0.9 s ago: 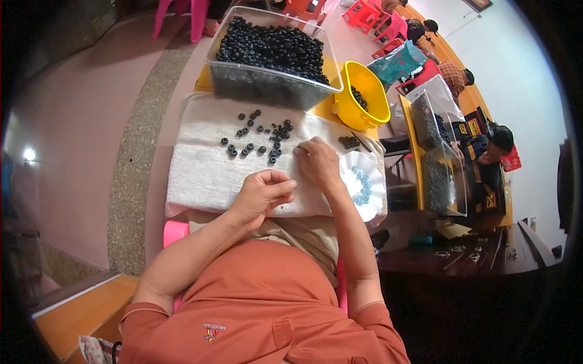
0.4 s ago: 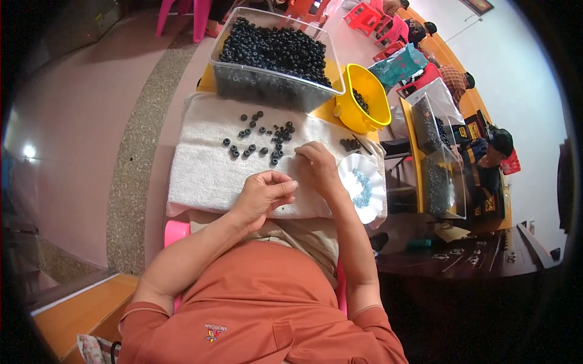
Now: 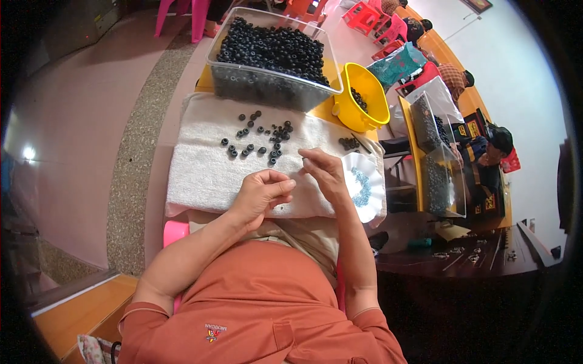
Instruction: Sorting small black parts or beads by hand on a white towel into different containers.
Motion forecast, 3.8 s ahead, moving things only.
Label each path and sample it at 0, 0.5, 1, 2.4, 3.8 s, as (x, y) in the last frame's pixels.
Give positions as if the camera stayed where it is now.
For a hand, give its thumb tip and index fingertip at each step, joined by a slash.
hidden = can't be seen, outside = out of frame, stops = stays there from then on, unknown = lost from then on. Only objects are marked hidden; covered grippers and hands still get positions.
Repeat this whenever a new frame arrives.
small black bead-like part: (304, 159) (307, 164) (310, 171) (311, 179) (302, 190)
right hand: (304, 163)/(299, 156) (309, 166)/(306, 161) (317, 170)/(313, 167) (319, 177)/(313, 173) (300, 199)/(296, 184)

